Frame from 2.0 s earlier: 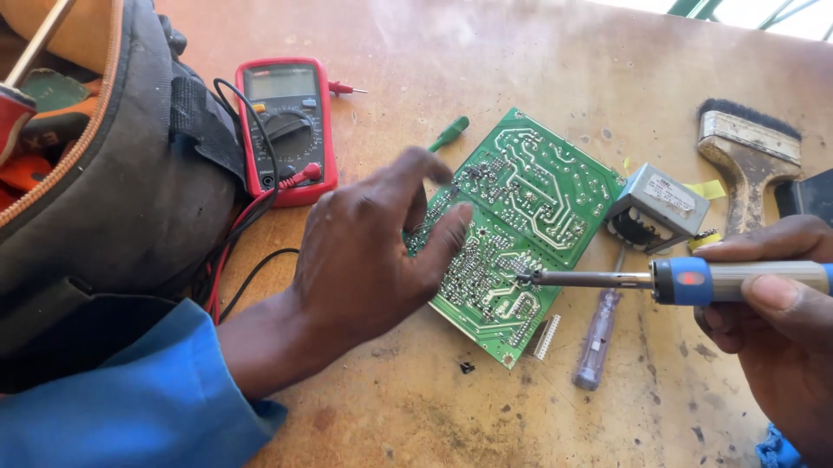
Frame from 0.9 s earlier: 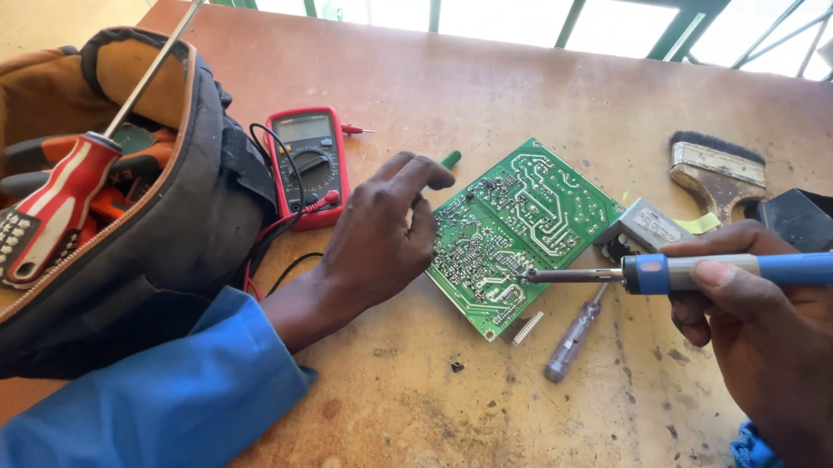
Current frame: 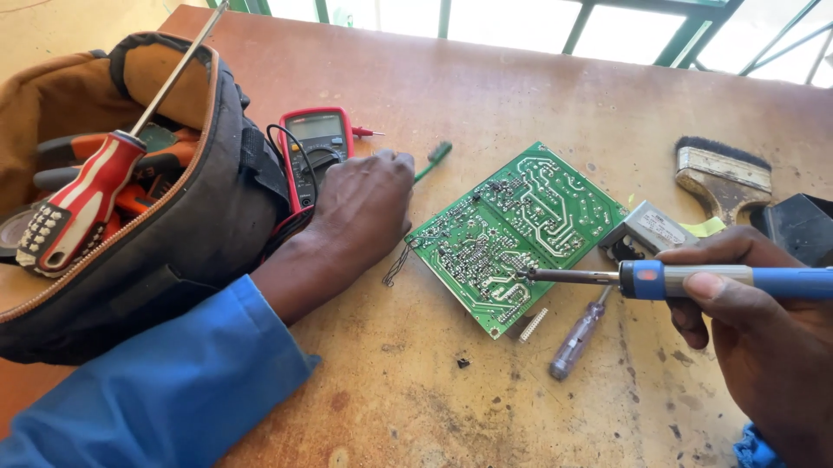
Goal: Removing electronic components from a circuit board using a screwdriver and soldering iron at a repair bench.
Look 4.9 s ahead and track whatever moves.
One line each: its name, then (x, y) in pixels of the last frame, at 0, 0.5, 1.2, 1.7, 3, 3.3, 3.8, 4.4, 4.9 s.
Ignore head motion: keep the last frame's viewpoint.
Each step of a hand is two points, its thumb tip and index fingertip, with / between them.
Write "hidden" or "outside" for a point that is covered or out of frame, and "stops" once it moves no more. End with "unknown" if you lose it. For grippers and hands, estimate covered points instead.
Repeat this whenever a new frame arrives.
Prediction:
blue and grey soldering iron: (679, 281) (681, 283) (679, 305) (688, 313) (710, 292) (689, 291) (691, 312) (728, 312) (737, 310)
green toothbrush: (411, 183) (465, 265) (488, 293) (432, 312) (423, 255) (440, 266) (439, 305) (397, 306) (386, 324)
left hand: (390, 201)/(400, 187) (469, 271)/(454, 270) (490, 286)/(474, 310) (440, 307)/(403, 328) (425, 259)/(410, 269) (445, 269)/(424, 282) (440, 309)/(432, 313) (402, 307)/(382, 325) (386, 326)/(367, 339)
right hand: (693, 279)/(666, 266) (694, 282)/(665, 267) (671, 306)/(656, 286) (677, 306)/(669, 292) (705, 319)/(697, 266) (719, 300)/(676, 269) (728, 327)/(692, 291) (760, 313)/(724, 287) (769, 304)/(735, 286)

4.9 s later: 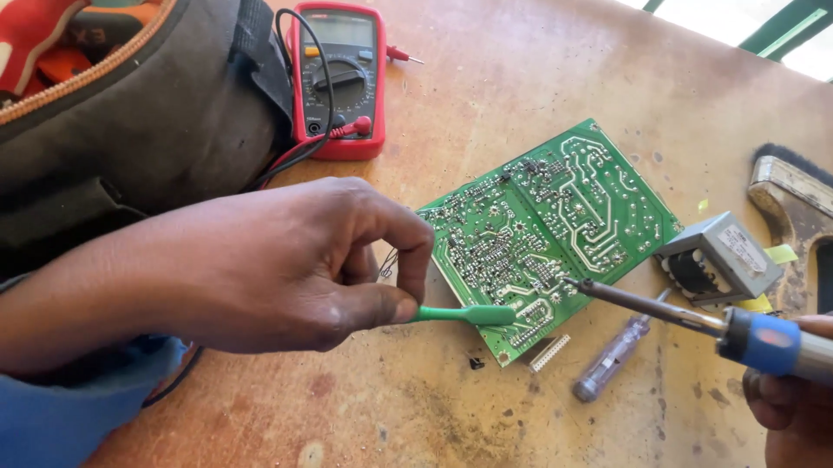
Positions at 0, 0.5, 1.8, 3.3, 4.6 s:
blue and grey soldering iron: (794, 354) (784, 342) (788, 354) (775, 343) (778, 347)
green toothbrush: (414, 313) (411, 322) (420, 309) (455, 279) (410, 332)
left hand: (409, 312)/(382, 326) (407, 317)/(387, 335) (416, 305)/(403, 324) (455, 284)/(430, 299) (390, 326)/(387, 346)
right hand: outside/(796, 326) (764, 376)/(782, 314) (830, 370)/(788, 330) (755, 392)/(767, 392) (755, 389)/(770, 317)

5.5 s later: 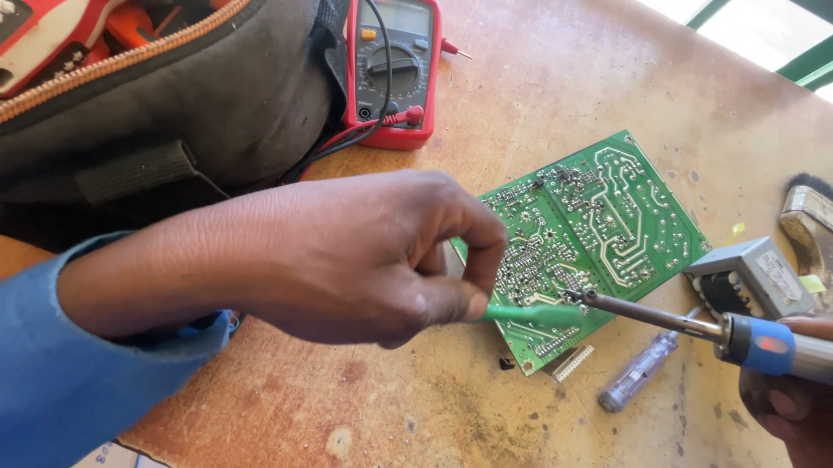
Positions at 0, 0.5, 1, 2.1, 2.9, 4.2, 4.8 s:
green and yellow circuit board: (577, 247) (577, 247) (580, 272) (597, 276) (605, 290) stops
blue and grey soldering iron: (794, 354) (783, 388) (795, 393) (783, 408) (762, 414) (768, 427) (770, 410)
green toothbrush: (482, 312) (504, 306) (491, 316) (445, 208) (503, 262) (513, 357) (456, 329)
left hand: (477, 306)/(455, 319) (492, 303)/(475, 314) (476, 314)/(467, 328) (467, 297)/(429, 247) (505, 265)/(439, 310) (504, 353)/(504, 372) (443, 333)/(461, 347)
right hand: (798, 380)/(780, 322) outside/(777, 359) (790, 357)/(767, 396) (782, 392)/(771, 375) (817, 436)/(768, 386) (790, 435)/(779, 399) (823, 439)/(779, 375)

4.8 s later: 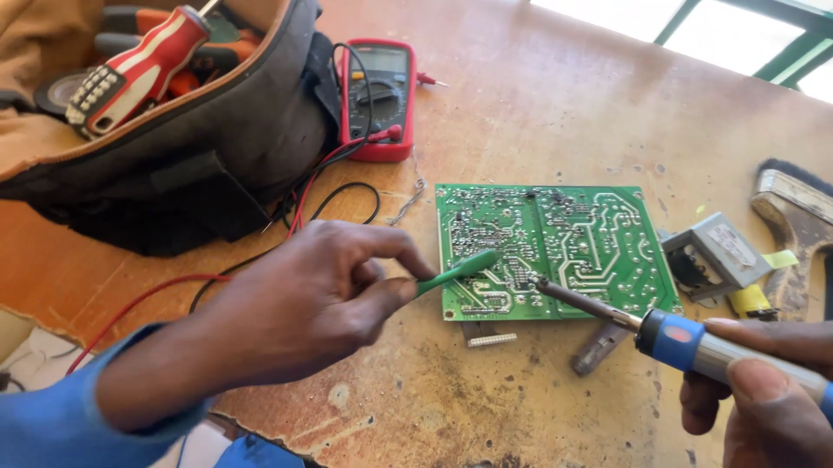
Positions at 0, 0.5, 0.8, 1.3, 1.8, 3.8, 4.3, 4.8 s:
green and yellow circuit board: (553, 251) (553, 251) (553, 251) (553, 251) (553, 251) (532, 249) (549, 238) (497, 192)
blue and grey soldering iron: (705, 352) (699, 338) (696, 342) (708, 351) (707, 347) hidden hidden outside
green toothbrush: (416, 289) (409, 284) (415, 289) (401, 319) (368, 307) (473, 161) stops
left hand: (407, 292)/(426, 307) (418, 293)/(441, 298) (432, 291)/(448, 300) (407, 312)/(420, 331) (377, 310)/(389, 338) (498, 319)/(512, 155) (499, 198)/(553, 276) (452, 145)/(546, 208)
right hand: (745, 369)/(714, 323) (744, 348)/(700, 310) (740, 357)/(700, 314) (748, 367)/(723, 321) (739, 366)/(719, 320) unknown

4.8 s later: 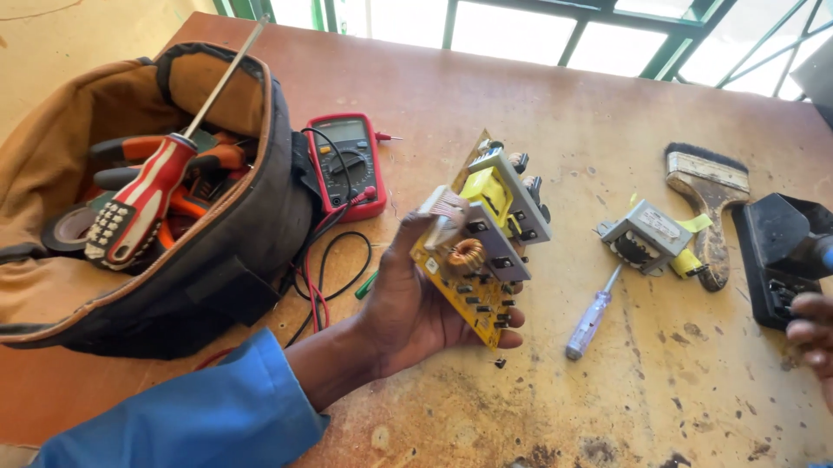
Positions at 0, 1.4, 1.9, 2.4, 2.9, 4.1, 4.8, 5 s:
green and yellow circuit board: (479, 241) (545, 272) (579, 258) (531, 213) (491, 229) (497, 232) (516, 248) (536, 223)
red and white handled screwdriver: (178, 144) (178, 144) (178, 144) (178, 144) (178, 144) (198, 158) (602, 246) (609, 323)
left hand: (435, 213)/(520, 243) (541, 356)/(479, 227) (584, 397)/(555, 274) (504, 263)/(508, 231) (461, 249)/(473, 229) (454, 283)/(442, 251) (505, 306)/(500, 235) (520, 275)/(505, 237)

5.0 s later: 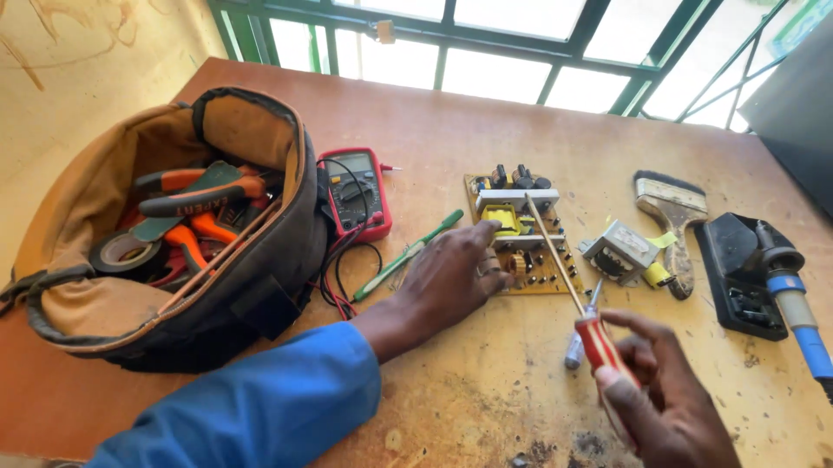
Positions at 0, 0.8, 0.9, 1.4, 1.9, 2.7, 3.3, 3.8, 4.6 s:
green and yellow circuit board: (521, 235) (521, 221) (520, 221) (521, 223) (520, 222) (522, 221) (520, 220) (518, 221) (503, 208)
red and white handled screwdriver: (588, 322) (558, 363) (557, 364) (549, 363) (548, 363) (544, 357) (537, 359) (545, 358) (557, 337)
left hand: (508, 282)/(494, 249) (516, 265)/(527, 214) (517, 266)/(531, 215) (514, 262)/(530, 219) (512, 263)/(530, 219) (510, 257)/(529, 217) (509, 258)/(528, 218) (510, 261)/(529, 219) (505, 254)/(515, 209)
right hand: (607, 372)/(596, 319) (573, 395)/(567, 355) (569, 396)/(563, 356) (559, 396)/(554, 359) (566, 399)/(558, 362) (556, 385)/(552, 349) (547, 388)/(546, 352) (557, 383)/(549, 352) (556, 365)/(566, 327)

